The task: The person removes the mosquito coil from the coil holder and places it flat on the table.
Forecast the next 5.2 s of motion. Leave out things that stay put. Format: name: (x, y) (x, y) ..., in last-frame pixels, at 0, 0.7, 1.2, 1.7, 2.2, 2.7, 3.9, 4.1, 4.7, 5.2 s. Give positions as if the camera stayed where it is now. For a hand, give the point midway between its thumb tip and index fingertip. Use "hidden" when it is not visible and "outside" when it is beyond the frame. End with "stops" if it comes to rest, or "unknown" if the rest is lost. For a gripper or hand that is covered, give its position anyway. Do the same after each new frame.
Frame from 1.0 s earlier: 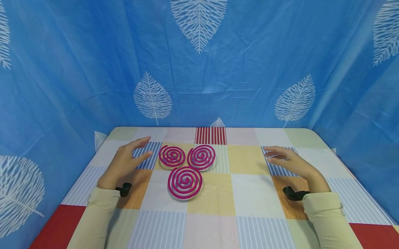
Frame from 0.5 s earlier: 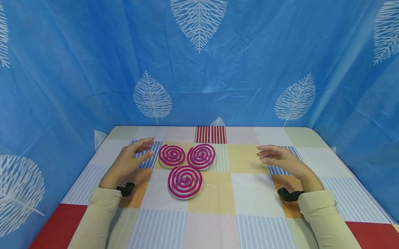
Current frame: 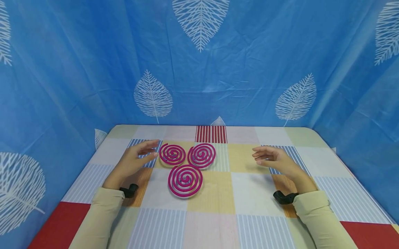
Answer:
left hand: (158, 148) (162, 153) (162, 157) (164, 160) (165, 163) (166, 166) (170, 170) (170, 171) (171, 173) (171, 174)
right hand: (257, 156) (249, 157) (244, 159) (239, 159) (236, 161) (231, 162) (220, 168) (218, 171) (213, 174) (209, 176)

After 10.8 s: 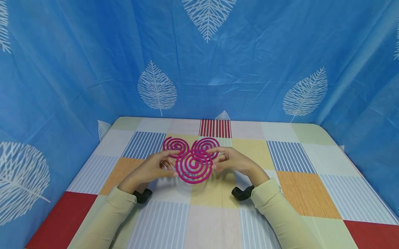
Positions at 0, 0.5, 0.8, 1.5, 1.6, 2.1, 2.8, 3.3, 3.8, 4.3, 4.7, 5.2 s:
pink spiral mosquito coil: (194, 167) (197, 166) (198, 166) (201, 163) (202, 162) (206, 159) (210, 156) (216, 154) (221, 152) (226, 151) (229, 150) (234, 149)
left hand: (180, 164) (182, 163) (184, 163) (186, 159) (187, 159) (191, 156) (195, 153) (201, 151) (206, 149) (210, 149) (215, 147) (219, 146)
right hand: (211, 160) (213, 159) (216, 158) (218, 156) (219, 156) (222, 154) (225, 152) (231, 151) (237, 149) (240, 148) (243, 147) (249, 146)

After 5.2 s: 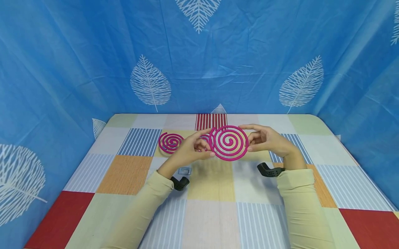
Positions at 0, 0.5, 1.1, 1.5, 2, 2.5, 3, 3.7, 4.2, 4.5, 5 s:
pink spiral mosquito coil: (229, 143) (234, 142) (239, 141) (242, 141) (245, 141) (248, 141) (251, 142) (252, 143) (250, 143) stops
left hand: (214, 141) (219, 141) (225, 139) (227, 139) (232, 139) (236, 139) (238, 140) stops
right hand: (244, 140) (248, 139) (254, 138) (257, 138) (260, 138) (263, 138) (264, 140) (265, 142) stops

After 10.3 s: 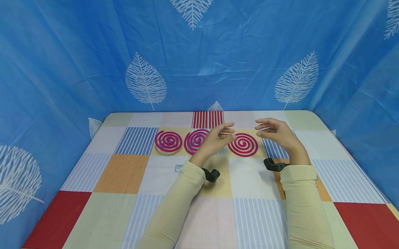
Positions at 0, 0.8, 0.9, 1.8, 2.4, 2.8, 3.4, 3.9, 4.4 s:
left hand: (236, 131) (235, 126) (235, 125) (231, 124) (225, 124) (217, 125) (205, 127) (197, 127) (187, 127)
right hand: (258, 127) (257, 125) (256, 125) (248, 126) (241, 127) (239, 127) (237, 128) stops

